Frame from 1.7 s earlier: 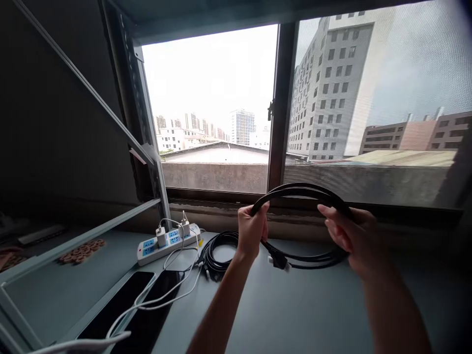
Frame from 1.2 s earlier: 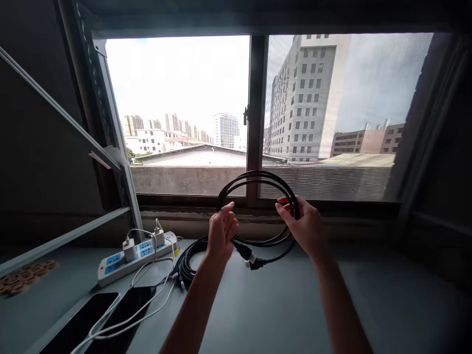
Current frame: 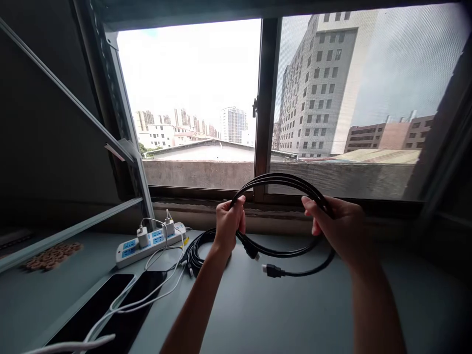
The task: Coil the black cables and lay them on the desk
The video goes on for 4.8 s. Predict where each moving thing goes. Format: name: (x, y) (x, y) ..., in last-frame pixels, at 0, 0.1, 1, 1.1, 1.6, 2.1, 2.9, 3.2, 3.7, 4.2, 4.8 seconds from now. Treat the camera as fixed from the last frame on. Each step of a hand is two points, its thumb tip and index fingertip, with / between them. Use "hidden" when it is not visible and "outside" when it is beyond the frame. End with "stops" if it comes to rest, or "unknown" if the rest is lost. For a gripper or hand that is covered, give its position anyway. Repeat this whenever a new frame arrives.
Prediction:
black HDMI cable: (284, 222) (277, 227) (295, 202) (292, 205) (311, 217) (307, 242) (258, 208) (265, 212) (272, 222) (281, 220) (271, 222)
left hand: (248, 197)/(237, 221) (244, 196)/(235, 219) (276, 203)/(270, 223) (279, 208)/(281, 222) (294, 237)/(291, 268) (300, 256)/(314, 289) (242, 192)/(241, 207) (248, 197)/(247, 210) (250, 192)/(250, 215) (257, 198)/(267, 192) (266, 198)/(266, 213)
right hand: (301, 199)/(308, 218) (292, 201)/(297, 211) (322, 186)/(324, 210) (314, 190)/(315, 213) (334, 196)/(339, 228) (306, 216)/(299, 231) (283, 194)/(285, 177) (295, 190)/(287, 181) (284, 199)/(278, 190) (290, 198)/(294, 190) (280, 202)/(281, 196)

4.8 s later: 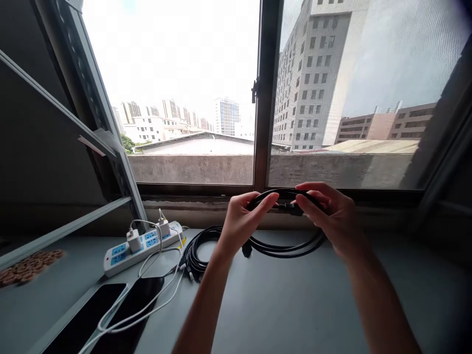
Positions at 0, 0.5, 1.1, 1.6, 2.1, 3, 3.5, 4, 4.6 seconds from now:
black HDMI cable: (285, 223) (279, 228) (281, 238) (281, 243) (275, 264) (269, 275) (270, 270) (273, 256) (263, 254)
left hand: (279, 195)/(277, 211) (265, 187)/(262, 204) (271, 195)/(267, 192) (272, 212)/(265, 199) (256, 253)/(250, 239) (284, 309)/(287, 302) (297, 317)/(282, 292) (264, 254)/(264, 244) (228, 246)/(224, 245)
right hand: (294, 198)/(293, 191) (283, 213)/(280, 203) (291, 203)/(291, 192) (288, 202)/(290, 193) (270, 223)/(266, 211) (285, 253)/(282, 247) (289, 251)/(283, 247) (294, 252)/(288, 246) (287, 247)/(286, 246)

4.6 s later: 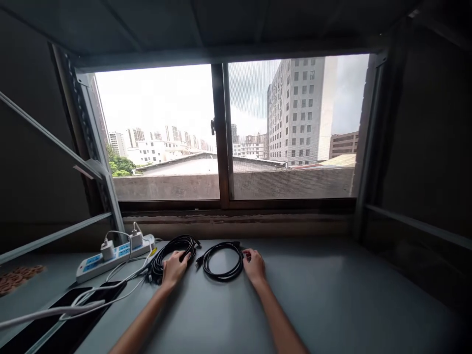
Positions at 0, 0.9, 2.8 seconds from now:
left hand: (189, 254)/(188, 254) (190, 256)/(188, 258) outside
right hand: (243, 254)/(244, 254) (243, 260)/(246, 258) (235, 273)/(229, 271)

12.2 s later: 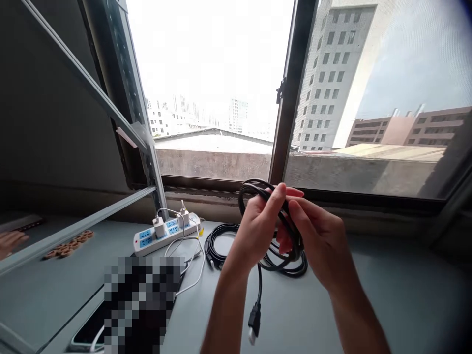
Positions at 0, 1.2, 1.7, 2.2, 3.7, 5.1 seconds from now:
black HDMI cable: (270, 228) (285, 210) (269, 203) (313, 220) (341, 245) (327, 208)
left hand: (287, 182)/(306, 197) (214, 174)/(224, 196) (210, 171)/(217, 193) (283, 177)/(285, 211) (304, 272)/(305, 273) (245, 166)/(248, 220)

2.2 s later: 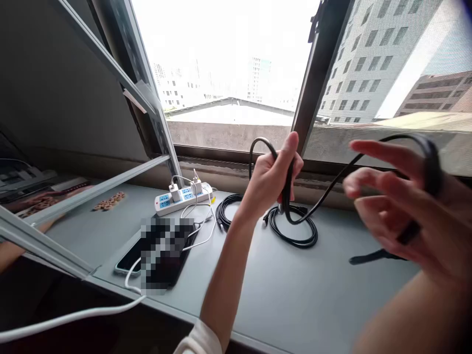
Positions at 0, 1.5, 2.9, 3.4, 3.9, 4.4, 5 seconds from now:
black HDMI cable: (332, 189) (366, 218) (355, 172) (320, 169) (337, 185) (355, 157) (318, 181)
left hand: (299, 134)/(296, 178) (308, 243)/(310, 244) (245, 110)/(248, 184) (311, 132)/(264, 214) (380, 184)/(359, 179) (301, 155)/(297, 153) (285, 140)/(277, 179)
right hand: (375, 172)/(355, 149) (372, 205)/(360, 155) outside (365, 143)/(304, 170) (337, 171)/(326, 159) (384, 160)/(373, 149) (333, 162)/(342, 181)

